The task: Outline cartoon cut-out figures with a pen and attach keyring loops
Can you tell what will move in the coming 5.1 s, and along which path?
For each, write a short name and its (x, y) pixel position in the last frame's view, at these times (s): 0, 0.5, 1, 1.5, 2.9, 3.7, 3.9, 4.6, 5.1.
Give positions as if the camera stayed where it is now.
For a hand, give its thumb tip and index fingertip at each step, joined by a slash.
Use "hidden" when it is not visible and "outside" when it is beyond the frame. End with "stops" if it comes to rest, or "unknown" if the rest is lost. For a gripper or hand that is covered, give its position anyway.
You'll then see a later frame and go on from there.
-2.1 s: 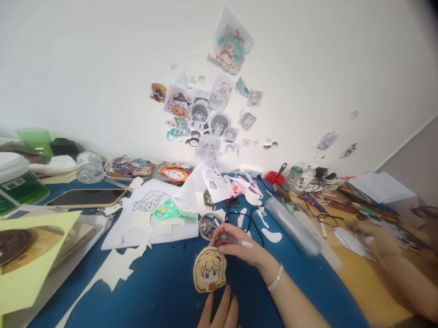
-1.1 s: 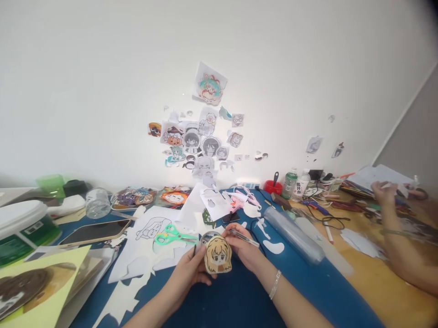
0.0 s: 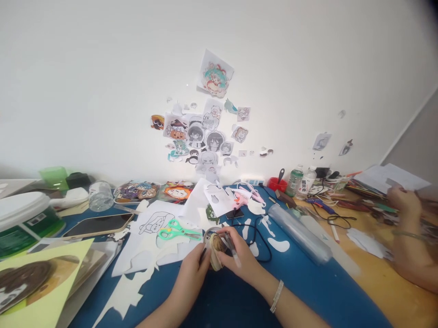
blonde cartoon girl cut-out: (217, 248) (216, 247) (217, 246) (223, 245) hidden hidden hidden (238, 234) (237, 237)
clear-barrelled pen: (234, 253) (230, 276) (235, 270) (243, 257) (243, 259) (258, 235) (258, 235) (245, 239) (245, 242)
dark pen cap: (203, 256) (206, 255) (204, 253) (202, 251) (190, 245) hidden hidden (189, 243) (191, 242)
pale yellow backing cut-out: hidden hidden (214, 256) (216, 251) (211, 237) (232, 254) (233, 254) (208, 243) (209, 242)
left hand: (213, 248)/(209, 261) (215, 250)/(210, 262) (214, 247)/(211, 258) (212, 245)/(211, 257) (200, 235)/(202, 237) (205, 267)/(220, 250) (207, 269)/(223, 253) (200, 236)/(199, 239) (203, 236)/(200, 238)
right hand: (220, 255)/(218, 235) (223, 256)/(217, 255) (225, 247)/(222, 249) (230, 240)/(230, 239) (231, 237)/(234, 236) (237, 231)/(241, 224) (238, 230)/(241, 224) (239, 248)/(238, 226) (241, 255)/(236, 230)

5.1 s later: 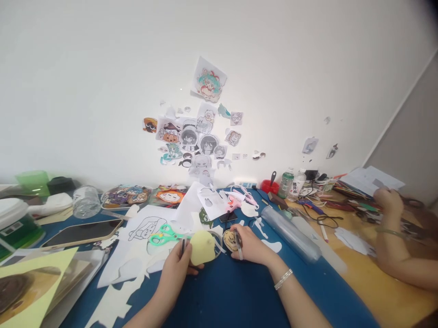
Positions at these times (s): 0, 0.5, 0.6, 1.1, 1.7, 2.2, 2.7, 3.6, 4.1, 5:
blonde cartoon girl cut-out: (231, 241) (236, 252) (239, 252) (232, 245) (231, 238) (235, 239) (225, 259) (212, 253) (211, 247) (204, 248)
clear-barrelled pen: (239, 245) (247, 257) (244, 259) (233, 251) (238, 251) (242, 252) (239, 264) hidden hidden hidden
dark pen cap: (183, 248) (181, 247) (182, 246) (180, 246) (184, 250) (177, 251) (196, 256) (195, 263) stops
pale yellow backing cut-out: (203, 247) (201, 246) (201, 246) (200, 246) (199, 249) (197, 251) (194, 247) (191, 247) (190, 248) (186, 251)
left hand: (196, 240)/(194, 242) (193, 240)/(194, 242) (193, 239)/(194, 242) (190, 240)/(192, 242) (196, 243)/(185, 258) (189, 240)/(179, 258) (208, 250)/(205, 272) (207, 254)/(200, 271) (207, 255)/(202, 269) (210, 253)/(203, 267)
right hand: (235, 258)/(230, 234) (250, 268)/(234, 244) (251, 268)/(235, 245) (236, 260)/(230, 238) (236, 248)/(228, 233) (239, 228)/(238, 228) (230, 236)/(230, 236) (214, 259)/(215, 252) (215, 260)/(216, 257) (215, 253)/(214, 261)

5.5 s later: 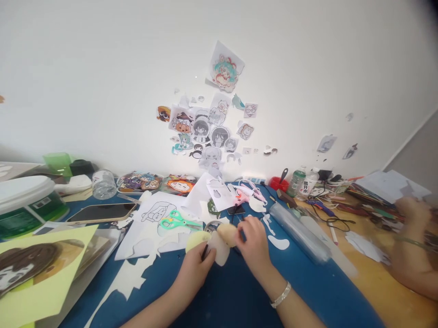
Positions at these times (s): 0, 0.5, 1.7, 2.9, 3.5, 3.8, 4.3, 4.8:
blonde cartoon girl cut-out: (228, 234) (234, 224) (216, 249) (214, 242) (216, 243) (213, 243) (216, 255) (214, 248)
clear-barrelled pen: hidden (256, 252) hidden hidden hidden (241, 270) hidden hidden
dark pen cap: (205, 251) (184, 236) (206, 246) (203, 245) (199, 243) (196, 237) (202, 238) (204, 245)
pale yellow backing cut-out: (196, 241) (201, 254) hidden hidden hidden hidden hidden hidden
white backing cut-out: (219, 249) (202, 235) (195, 238) stops
left hand: (216, 248)/(209, 260) (198, 227)/(182, 244) (209, 245)/(203, 253) (217, 249)/(204, 251) (215, 242)/(199, 248) (210, 232)/(206, 238) (216, 236)/(222, 240) (223, 257)/(215, 245)
right hand: (239, 231)/(237, 237) (247, 220)/(248, 226) (220, 232)/(221, 238) (226, 231)/(222, 236) (228, 234)/(225, 238) (227, 235)/(224, 240) (223, 237)/(219, 242) (219, 239)/(219, 241)

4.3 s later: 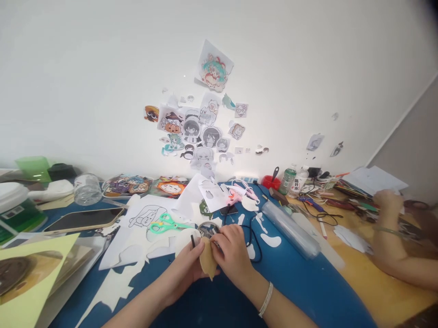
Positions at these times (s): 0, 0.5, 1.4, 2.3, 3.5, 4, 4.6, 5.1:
blonde cartoon girl cut-out: (207, 258) (206, 251) (202, 250) (219, 250) (149, 204) (150, 203) (177, 222) (203, 238)
clear-barrelled pen: hidden hidden hidden (242, 257) hidden (216, 250) (216, 253) (232, 247)
dark pen cap: (193, 241) (195, 248) hidden (190, 246) (109, 222) (109, 222) (145, 221) (168, 232)
left hand: (207, 239)/(214, 241) (215, 259)/(208, 247) (214, 255)/(202, 244) (212, 246)/(201, 247) (129, 205)/(128, 204) (127, 206)/(129, 203) (164, 213)/(163, 214) (192, 231)/(190, 233)
right hand: (215, 239)/(211, 243) (211, 241)/(211, 243) (213, 247)/(216, 256) (223, 230)/(225, 236) unknown

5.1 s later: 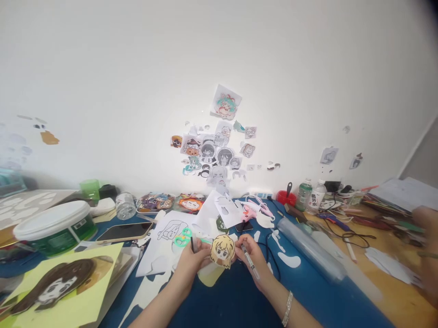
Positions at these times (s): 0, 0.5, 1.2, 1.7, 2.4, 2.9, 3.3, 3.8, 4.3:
blonde cartoon girl cut-out: (222, 251) (231, 244) (215, 263) (219, 268) (224, 267) (223, 271) stops
clear-barrelled pen: (250, 261) (255, 255) (235, 274) (234, 275) (247, 278) (241, 274) (245, 269) (249, 262) (248, 263)
dark pen cap: (192, 244) (195, 245) (198, 246) (201, 250) (205, 263) (209, 262) (209, 262) (204, 257) (203, 258)
white backing cut-out: (206, 263) (214, 257) (207, 277) (215, 286) hidden hidden hidden hidden hidden
left hand: (212, 244)/(211, 246) (214, 266)/(209, 257) (206, 246)/(200, 253) (212, 248)/(209, 252) (214, 253)/(215, 261) (218, 253)/(211, 250) (217, 255)/(211, 253) (215, 254)/(212, 251) (215, 254)/(213, 250)
right hand: (234, 246)/(239, 246) (241, 238)/(246, 239) (224, 264)/(229, 257) (224, 263)/(225, 257) (232, 255)/(228, 252) (228, 255)/(225, 253) (231, 252)/(228, 254) stops

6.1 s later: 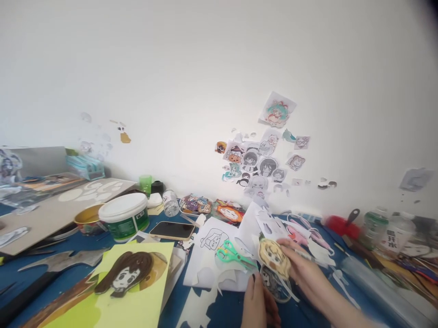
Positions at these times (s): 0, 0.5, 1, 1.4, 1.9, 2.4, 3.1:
clear-barrelled pen: hidden hidden (273, 232) (320, 283) (312, 295) (310, 286) (276, 297)

